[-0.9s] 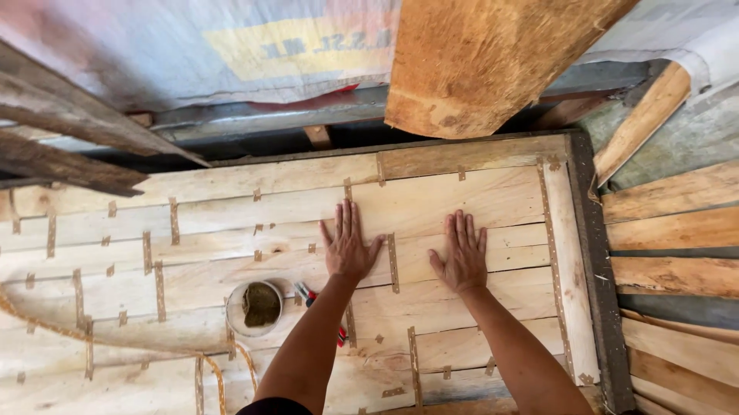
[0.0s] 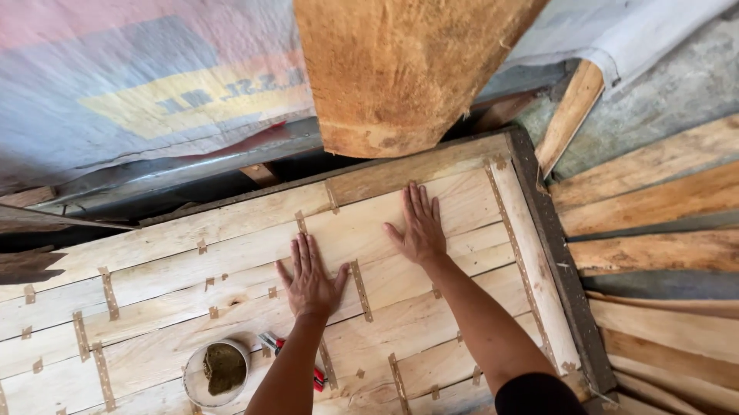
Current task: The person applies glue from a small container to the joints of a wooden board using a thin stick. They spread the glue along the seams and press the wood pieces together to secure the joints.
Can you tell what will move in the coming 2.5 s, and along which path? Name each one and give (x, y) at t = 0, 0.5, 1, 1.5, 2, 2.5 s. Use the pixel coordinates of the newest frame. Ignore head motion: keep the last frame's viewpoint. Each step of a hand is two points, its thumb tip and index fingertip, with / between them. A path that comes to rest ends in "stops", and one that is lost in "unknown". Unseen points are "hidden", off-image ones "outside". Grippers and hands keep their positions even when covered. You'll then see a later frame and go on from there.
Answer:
left hand: (347, 263)/(307, 235) (401, 269)/(372, 237) (417, 271)/(386, 237) stops
right hand: (385, 224)/(408, 186) (387, 222)/(407, 184) (400, 221)/(416, 185) (466, 188)/(500, 162) (463, 184)/(502, 158) (461, 185)/(492, 157)

